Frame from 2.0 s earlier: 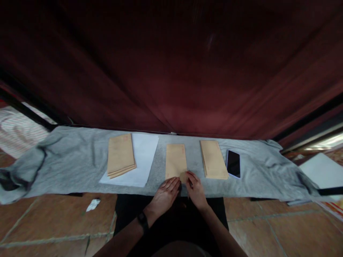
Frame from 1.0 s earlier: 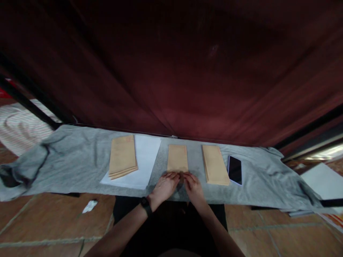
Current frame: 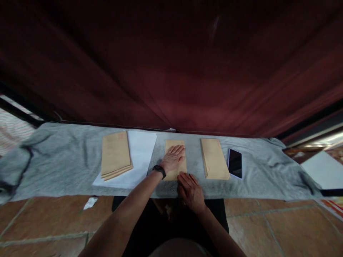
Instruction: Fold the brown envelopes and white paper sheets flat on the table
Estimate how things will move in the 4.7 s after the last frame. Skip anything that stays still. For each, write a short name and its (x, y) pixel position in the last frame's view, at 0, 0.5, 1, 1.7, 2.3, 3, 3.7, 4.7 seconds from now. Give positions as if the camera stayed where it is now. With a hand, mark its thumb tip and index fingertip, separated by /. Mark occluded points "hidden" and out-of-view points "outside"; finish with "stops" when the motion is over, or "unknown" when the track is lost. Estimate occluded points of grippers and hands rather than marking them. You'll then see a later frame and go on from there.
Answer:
left hand: (183, 158)/(185, 150) (182, 170)/(185, 162) (177, 196)/(179, 179) (173, 199)/(173, 181) (178, 200)/(174, 181) (177, 199)/(173, 182) (170, 183)/(173, 179) (171, 170)/(172, 174)
right hand: (182, 187)/(177, 176) (182, 188)/(177, 177) (185, 190)/(182, 178) (187, 192)/(184, 180) (182, 195)/(179, 183) (179, 195)/(176, 183) (188, 177)/(186, 170) (181, 175)/(178, 172)

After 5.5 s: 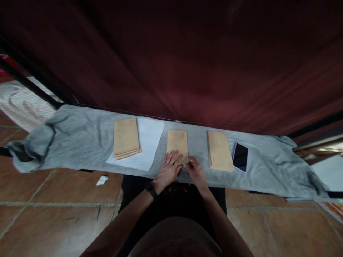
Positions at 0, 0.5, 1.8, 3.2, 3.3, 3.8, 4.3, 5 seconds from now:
left hand: (181, 166)/(183, 156) (179, 165)/(182, 156) (185, 148)/(188, 142) (177, 180)/(180, 167) (177, 180)/(181, 166) (178, 179)/(181, 167) (177, 180)/(180, 167) (177, 181)/(177, 165)
right hand: (187, 164)/(187, 158) (184, 172)/(181, 164) (184, 172)/(180, 163) (172, 156)/(167, 150) (171, 151)/(166, 145) (171, 143)/(169, 135) (174, 156)/(171, 147) (180, 178)/(177, 166)

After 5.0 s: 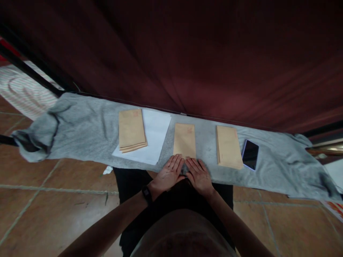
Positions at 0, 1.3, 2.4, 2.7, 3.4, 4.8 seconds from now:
left hand: (183, 177)/(184, 160) (184, 178)/(185, 162) (185, 173)/(186, 159) (186, 170)/(186, 158) (196, 141)/(197, 132) (195, 152)/(199, 142)
right hand: (187, 174)/(185, 162) (189, 174)/(188, 162) (195, 157)/(193, 162) (197, 156)/(196, 156) (188, 165)/(189, 153) (187, 167)/(189, 156)

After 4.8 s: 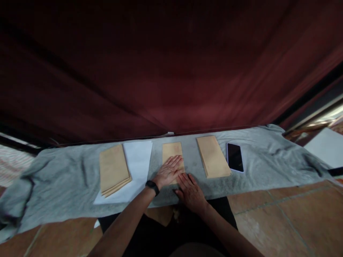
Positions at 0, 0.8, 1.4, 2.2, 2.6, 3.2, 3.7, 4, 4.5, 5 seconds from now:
left hand: (182, 172)/(184, 160) (181, 203)/(177, 180) (181, 205)/(177, 181) (175, 203)/(174, 183) (175, 202)/(174, 183) stops
right hand: (176, 192)/(176, 179) (180, 192)/(176, 179) (180, 197)/(176, 184) (185, 194)/(182, 181) (179, 195)/(176, 182) (177, 186)/(174, 175) (178, 161)/(178, 152) (177, 160)/(178, 151) (171, 161)/(171, 150) (164, 160)/(163, 151)

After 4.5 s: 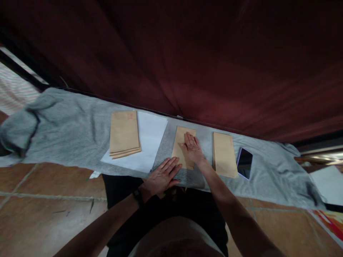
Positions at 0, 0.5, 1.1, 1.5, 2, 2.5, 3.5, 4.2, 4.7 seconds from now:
left hand: (178, 182)/(181, 167) (179, 182)/(182, 167) (179, 183)/(180, 168) (179, 183)/(178, 169) (178, 183)/(180, 167) (177, 181)/(177, 165) (174, 163)/(171, 153) (175, 163)/(173, 155) (176, 164)/(176, 154)
right hand: (183, 145)/(185, 135) (176, 142)/(176, 133) (174, 158)/(173, 147) (175, 169)/(176, 156) (176, 182)/(180, 167) (181, 182)/(185, 167) (186, 175)/(186, 166) (185, 169)/(185, 161) (182, 168)/(183, 160)

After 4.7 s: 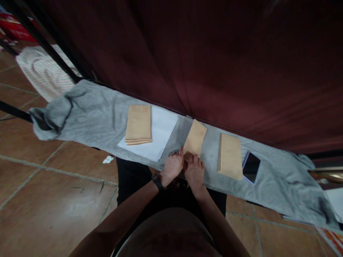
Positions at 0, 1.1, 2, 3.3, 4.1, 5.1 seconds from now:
single brown envelope: (195, 139) (205, 138) hidden (193, 143) stops
right hand: (188, 162)/(190, 155) (206, 155)/(201, 155) (197, 167)/(192, 167) (191, 171)/(190, 160) stops

